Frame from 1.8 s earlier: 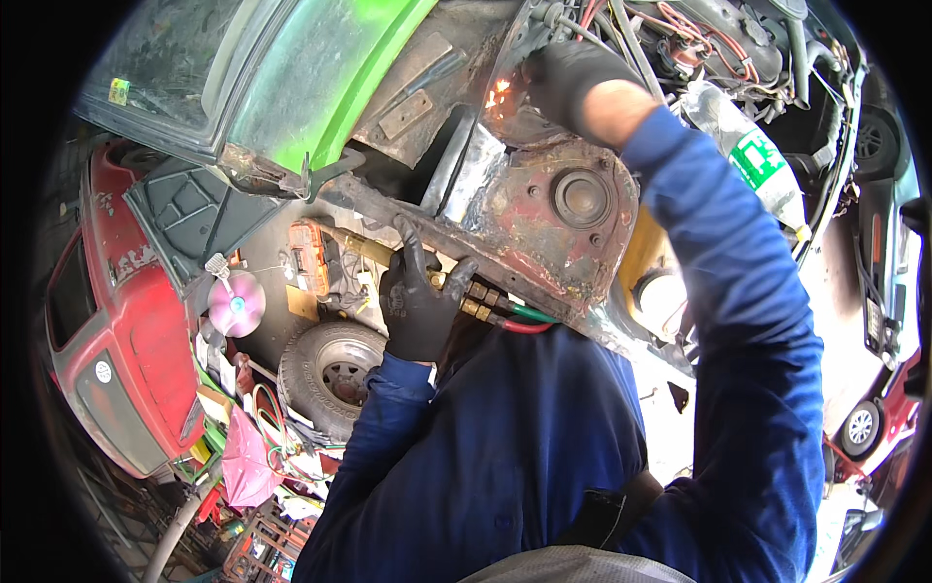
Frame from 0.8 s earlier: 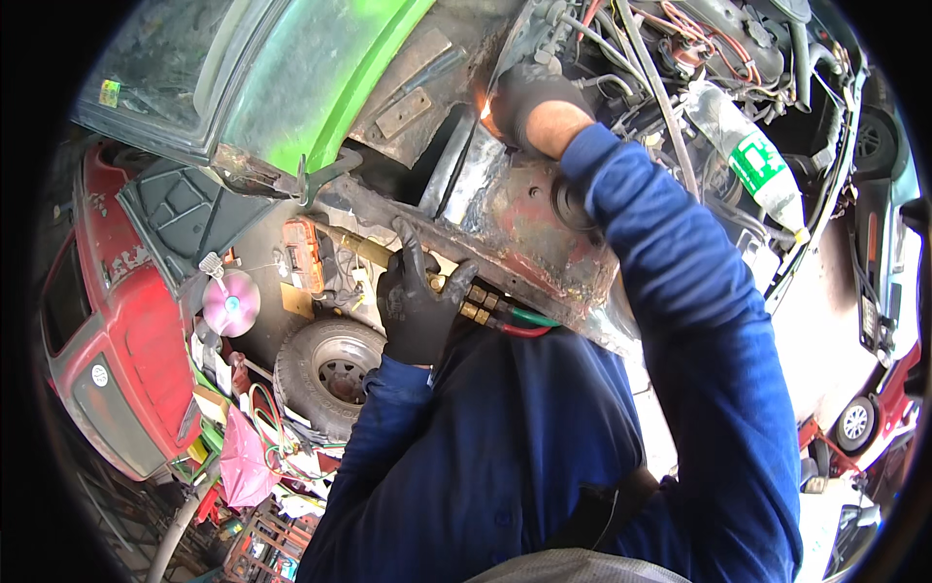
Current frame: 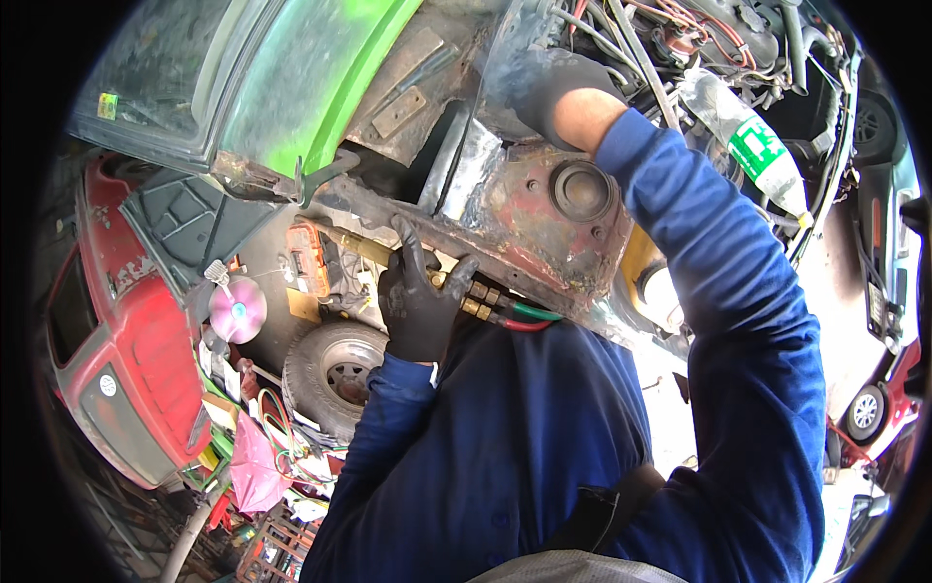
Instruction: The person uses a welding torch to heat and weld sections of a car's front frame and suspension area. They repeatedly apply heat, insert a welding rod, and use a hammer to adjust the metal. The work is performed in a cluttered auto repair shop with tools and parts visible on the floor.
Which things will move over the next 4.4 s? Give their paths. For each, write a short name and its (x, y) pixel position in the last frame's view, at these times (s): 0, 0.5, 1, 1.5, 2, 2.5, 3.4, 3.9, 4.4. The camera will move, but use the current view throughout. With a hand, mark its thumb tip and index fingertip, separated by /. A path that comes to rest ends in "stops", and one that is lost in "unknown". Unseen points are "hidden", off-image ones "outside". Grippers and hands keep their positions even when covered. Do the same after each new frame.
right hand: (537, 106)/(526, 98) (532, 89)/(526, 80) (547, 112)/(537, 100) (512, 119)/(516, 101) (543, 127)/(539, 116) (520, 110)/(508, 101) (533, 111)/(529, 106) (513, 111)/(516, 94) (504, 116)/(500, 109)

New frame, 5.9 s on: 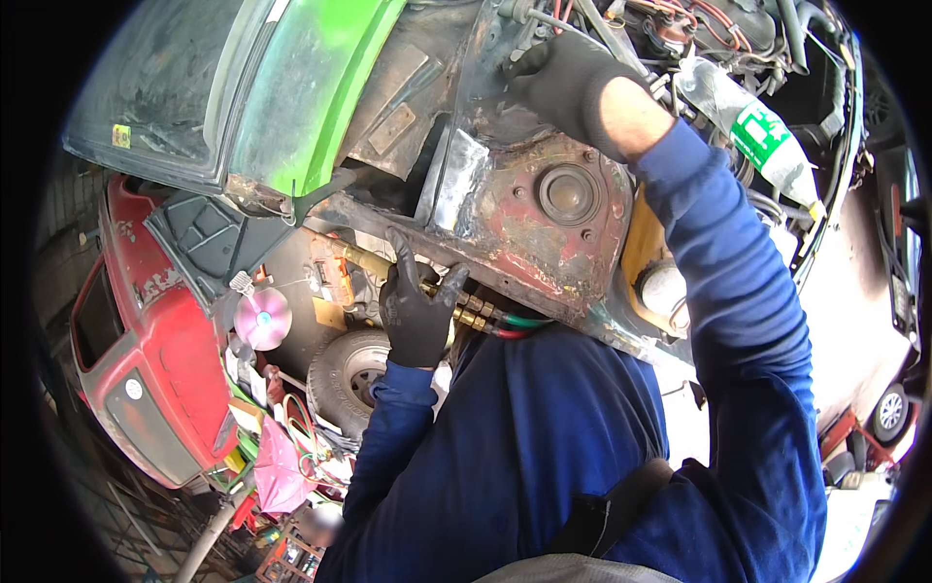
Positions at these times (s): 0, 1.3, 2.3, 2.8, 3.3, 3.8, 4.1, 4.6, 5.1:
brass welding torch: (405, 278) (396, 345) (412, 339) (409, 344) (405, 335) (397, 364) (410, 358) (415, 330) (413, 334)
plastic bottle with green label and yellow cap: (747, 125) (747, 125) (750, 126) (738, 105) (742, 104) (750, 92) (794, 84) (827, 107) (822, 86)
long steel punch rod: hidden (435, 331) (434, 289) (438, 287) (437, 290) (426, 290) (419, 291) (409, 291) hidden
left hand: (458, 270)/(397, 235) (445, 332)/(415, 296) (436, 311)/(430, 295) (429, 315)/(423, 303) (432, 310)/(423, 304) (423, 335)/(416, 332) (434, 327)/(428, 321) (439, 305)/(439, 298) (435, 311)/(439, 307)
right hand: (502, 83)/(510, 79) (496, 368)/(474, 335) (783, 169)/(792, 175) (804, 148)/(800, 147) (772, 117)/(790, 143) (752, 82)/(755, 88) (800, 82)/(827, 85) (840, 165)/(850, 68) (825, 135)/(745, 15)

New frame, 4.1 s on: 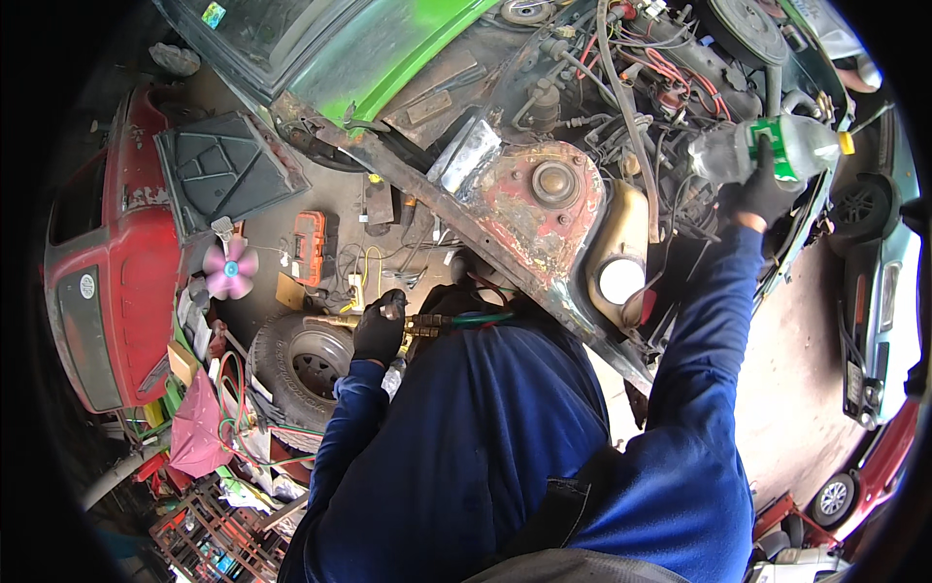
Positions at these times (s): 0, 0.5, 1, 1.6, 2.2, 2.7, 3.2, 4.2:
brass welding torch: (370, 322) (381, 300) (377, 305) (375, 293) (364, 282) (363, 281) (367, 282) (369, 272)
plastic bottle with green label and yellow cap: (763, 150) (767, 143) (753, 116) (757, 90) (749, 95) (702, 83) (730, 114) (737, 88)
long steel punch rod: (397, 263) (387, 261) hidden hidden (394, 246) (404, 244) (407, 246) (388, 238)
left hand: (401, 297)/(396, 294) (411, 279)/(411, 278) (405, 287)/(408, 287) (404, 279)/(405, 279) (396, 271)/(395, 268) (395, 269)/(395, 268) (397, 274)/(397, 272) (398, 263)/(399, 264)
right hand: (763, 140)/(789, 147) (774, 174)/(786, 102) (757, 143)/(705, 62) (741, 104)/(686, 23) (724, 97)/(718, 49) (693, 85)/(692, 47) (715, 119)/(721, 109) (696, 99)/(659, 31)

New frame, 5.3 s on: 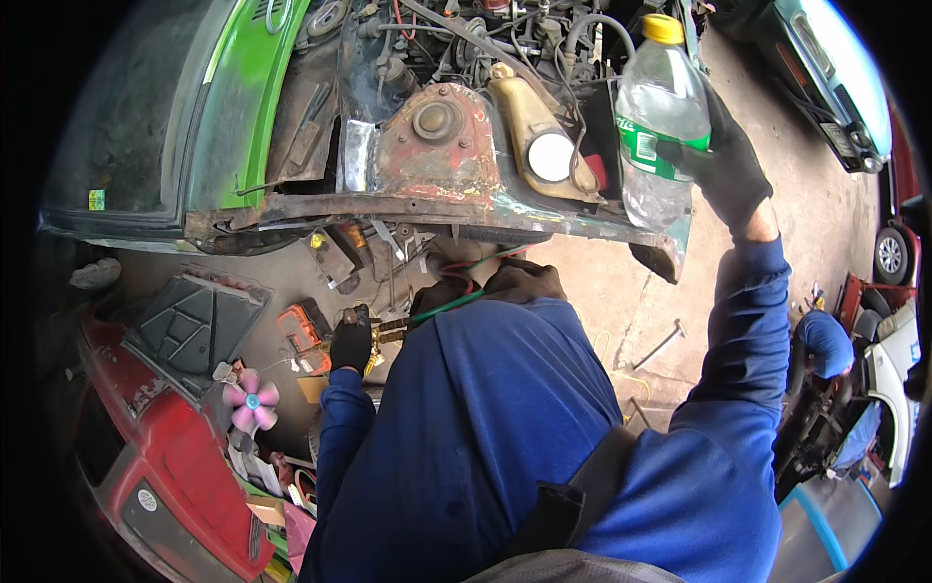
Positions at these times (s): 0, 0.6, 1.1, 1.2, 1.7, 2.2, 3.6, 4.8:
brass welding torch: (349, 340) (361, 350) (363, 359) (363, 361) (366, 345) (378, 338) (440, 243) (423, 244)
plastic bottle with green label and yellow cap: (661, 128) (651, 69) (597, 126) (600, 121) (603, 115) (603, 115) hidden hidden
long steel punch rod: hidden hidden hidden hidden (365, 303) (364, 305) hidden (390, 278)
left hand: (362, 319)/(360, 311) (381, 314)/(371, 318) (378, 323)/(375, 330) (376, 325)/(375, 334) (383, 321)/(379, 324) (388, 327)/(383, 315) (405, 281)/(399, 282) (373, 260)/(369, 254)
right hand: (657, 145)/(685, 73) (645, 81)/(684, 67) (588, 150)/(613, 120) (601, 154)/(629, 126) (448, 325)/(454, 291) (414, 370)/(419, 345) (476, 274)/(476, 253) (462, 278)/(461, 255)

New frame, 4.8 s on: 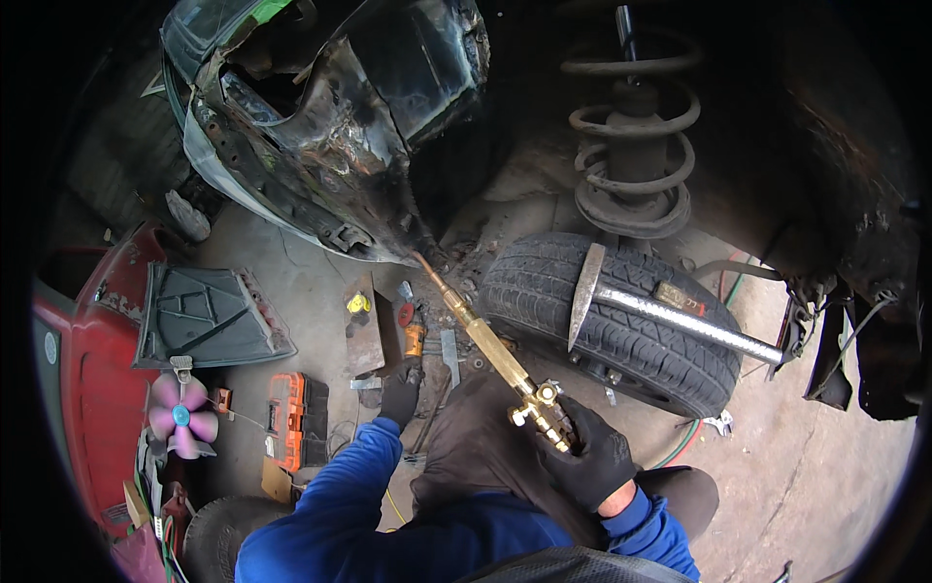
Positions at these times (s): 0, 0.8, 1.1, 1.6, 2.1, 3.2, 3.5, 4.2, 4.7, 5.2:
brass welding torch: (497, 354) (465, 367) (410, 361) (404, 325) (469, 340) (506, 354) stops
steel hammer with rebar handle: (666, 316) (666, 316) (666, 310) (680, 312) (738, 310) (769, 311) (705, 306) (666, 311) (664, 320) (638, 344)
long steel punch rod: (430, 418) (430, 418) (430, 418) (430, 418) (430, 418) (440, 402) (443, 407) (376, 405) (383, 319) (408, 244)
coil of silver wire: hidden hidden hidden hidden (431, 464) (431, 464) (431, 464) (410, 460) (383, 454) (409, 436)
left hand: (415, 371)/(415, 364) (457, 372)/(475, 370) (405, 364)/(423, 361) (408, 326)/(410, 314) (489, 344)/(494, 339) (443, 431)/(424, 429) (442, 441)/(432, 435) (387, 444)/(382, 444) (387, 394)/(384, 376) (418, 339)/(420, 319)
right hand: (543, 442)/(559, 398) (537, 450)/(549, 402) (684, 349)/(706, 299) (703, 342)/(708, 297) (743, 331)/(740, 288) (759, 348)/(764, 316) (726, 350)/(720, 301) (696, 348)/(698, 306) (685, 359)/(699, 323) (662, 390)/(680, 358)

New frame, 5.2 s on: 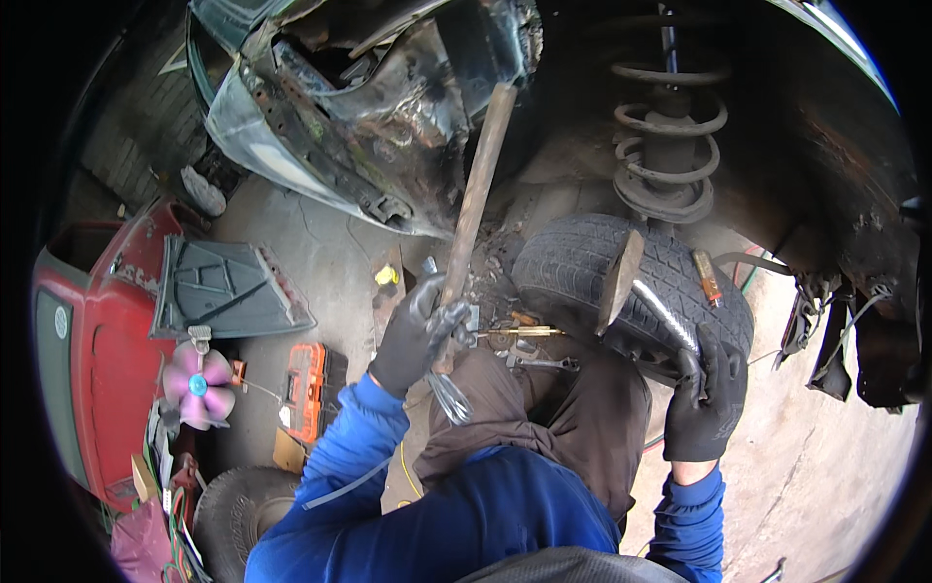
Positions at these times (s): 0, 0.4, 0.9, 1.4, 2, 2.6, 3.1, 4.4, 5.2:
steel hammer with rebar handle: (664, 316) (608, 317) (526, 327) (529, 338) (554, 320) (623, 243) (592, 176) (560, 172) (567, 149)
long steel punch rod: (472, 211) (458, 260) (455, 256) (414, 253) (463, 294) (482, 232) (457, 135) (485, 140) (495, 142)
coil of silver wire: (449, 396) (452, 382) (477, 348) (483, 364) (441, 400) hidden hidden hidden hidden
left hand: (463, 304)/(462, 286) (468, 290)/(477, 280) (480, 288)/(469, 265) (467, 257)/(454, 232) (457, 354)/(461, 348) (467, 301)/(488, 289) (441, 173)/(483, 175) (462, 182)/(492, 183) (466, 193)/(492, 195)
right hand: (683, 359)/(700, 331) (595, 371)/(593, 370) (505, 367)/(509, 378) (503, 373)/(508, 386) (542, 359)/(552, 343) (589, 319)/(614, 279) (567, 228)/(550, 230) (533, 227)/(534, 217) (534, 208)/(541, 192)

